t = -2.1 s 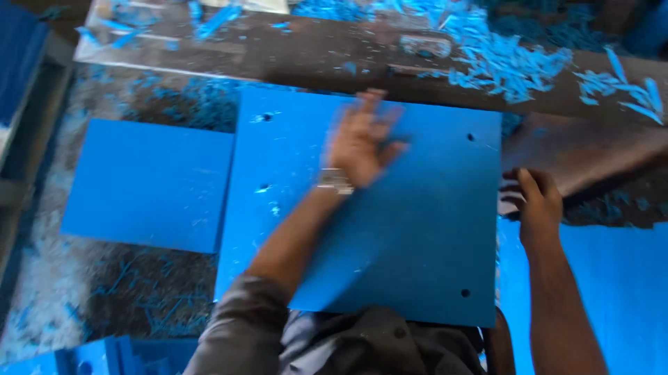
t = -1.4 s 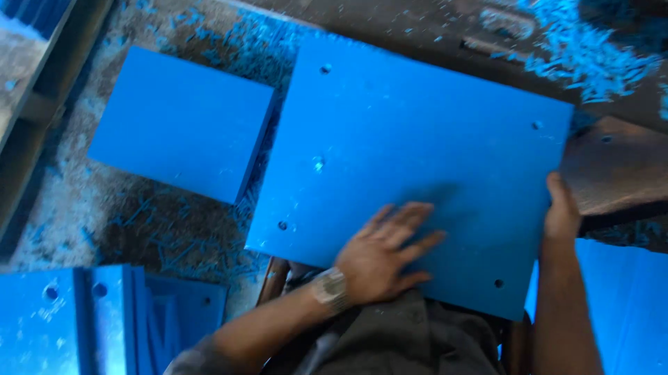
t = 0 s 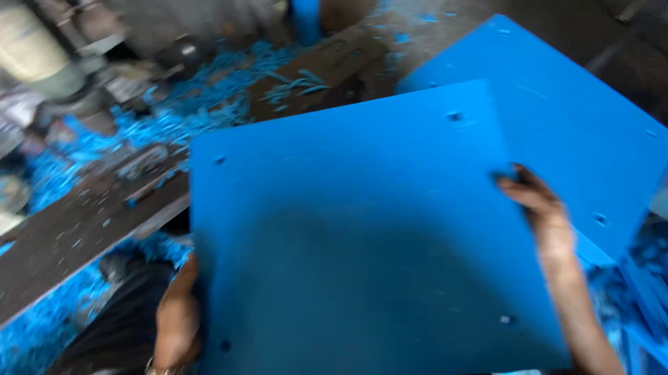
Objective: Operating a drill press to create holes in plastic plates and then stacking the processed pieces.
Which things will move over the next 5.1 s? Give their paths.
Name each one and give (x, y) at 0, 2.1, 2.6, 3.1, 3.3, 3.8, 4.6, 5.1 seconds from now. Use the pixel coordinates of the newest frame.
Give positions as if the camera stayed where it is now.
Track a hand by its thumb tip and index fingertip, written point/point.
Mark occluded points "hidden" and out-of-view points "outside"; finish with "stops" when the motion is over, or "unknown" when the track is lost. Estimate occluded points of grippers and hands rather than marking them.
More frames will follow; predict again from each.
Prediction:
blue plastic plate with drilled holes: (365, 240) (586, 110) (570, 110) (570, 110) (570, 110) hidden hidden hidden
left hand: (190, 262)/(211, 249) (518, 148)/(519, 99) (392, 196)/(388, 171) (370, 204)/(362, 191) (366, 206)/(358, 196) (271, 235)/(262, 223) outside outside

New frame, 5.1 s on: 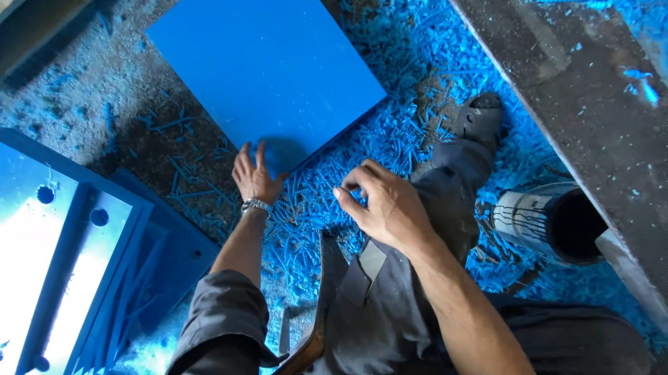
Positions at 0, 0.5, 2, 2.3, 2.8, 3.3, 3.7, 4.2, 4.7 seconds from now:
plain blue plastic plate: (266, 71) (266, 71) (367, 203) (368, 200) (380, 236) (473, 300) (492, 318) (470, 303) outside
left hand: (288, 180)/(262, 143) (251, 155)/(253, 169) (278, 145)/(261, 143) (276, 144)/(269, 157) (258, 157)/(251, 179) (377, 212)/(333, 176) (434, 250)/(386, 204) (435, 240)/(411, 197) outside
right hand: (337, 193)/(351, 191) (323, 179)/(338, 179) (420, 277)/(405, 264) (433, 274)/(420, 270) (481, 356)/(468, 338) outside outside outside outside

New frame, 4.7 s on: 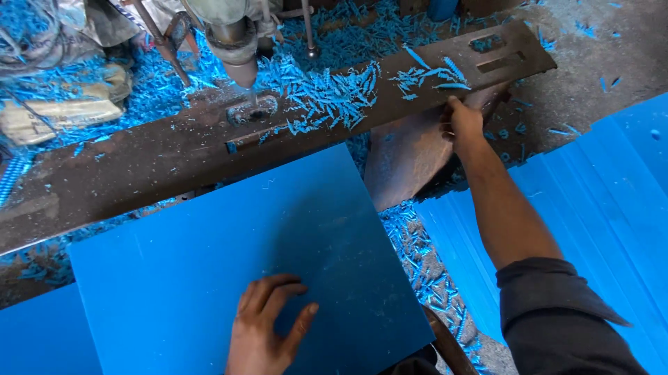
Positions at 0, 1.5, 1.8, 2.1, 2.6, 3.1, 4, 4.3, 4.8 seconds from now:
plain blue plastic plate: (253, 286) (272, 287) (272, 287) hidden hidden hidden hidden hidden hidden
brown template board marked 40x50: (417, 151) (542, 167) (428, 201) (330, 243) (318, 244) (316, 253) (313, 255) (303, 266) (298, 255)
left hand: (311, 307)/(300, 293) (380, 227)/(396, 233) (205, 294)/(216, 284) (110, 348)/(134, 332) (100, 353)/(125, 339) (107, 352)/(144, 359) (115, 350)/(135, 374) (99, 359)/outside (121, 359)/(121, 368)

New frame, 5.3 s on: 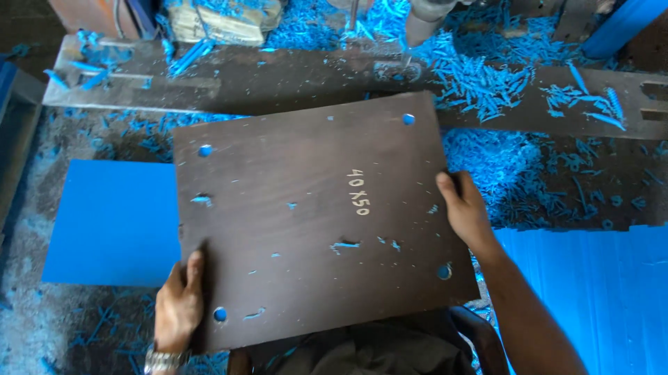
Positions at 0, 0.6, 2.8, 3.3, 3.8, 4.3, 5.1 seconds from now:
brown template board marked 40x50: (322, 219) (317, 227) (334, 186) stops
drill press feed handle: hidden outside outside (548, 26) (531, 27) (526, 23) (519, 17)
left hand: (197, 256)/(189, 268) (347, 316)/(352, 291) (373, 96)/(341, 48) (370, 91)/(330, 60) stops
right hand: (443, 177)/(446, 182) (483, 26)/(500, 14) outside (533, 74)/(535, 74) (504, 79)/(503, 88) (495, 77)/(494, 88) (479, 70)/(488, 76)

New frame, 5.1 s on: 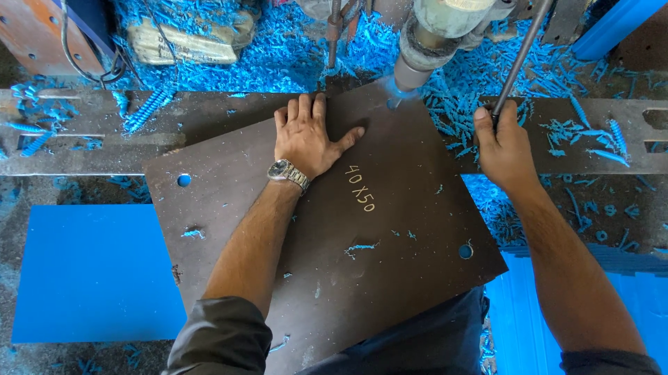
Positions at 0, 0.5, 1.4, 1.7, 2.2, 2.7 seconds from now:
drill press feed handle: (522, 57) (519, 54) (518, 53) (517, 48) (513, 39) (511, 33)
right hand: (478, 113)/(487, 117) (477, 101)/(491, 102) (474, 92)/(505, 82) (474, 85)/(500, 81) (469, 77)/(508, 65) (469, 59)/(510, 48)

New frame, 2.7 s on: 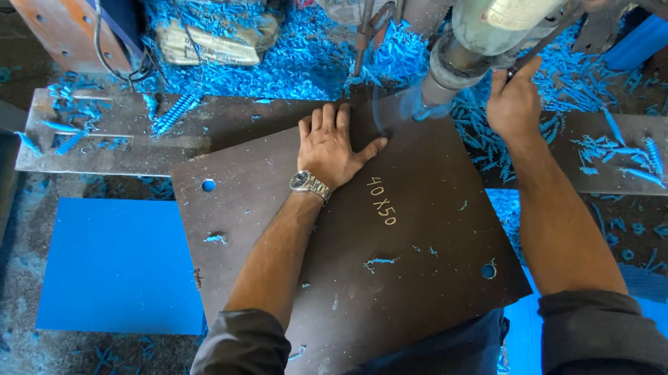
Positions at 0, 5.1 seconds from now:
left hand: (383, 142)/(342, 102) (393, 145)/(341, 86)

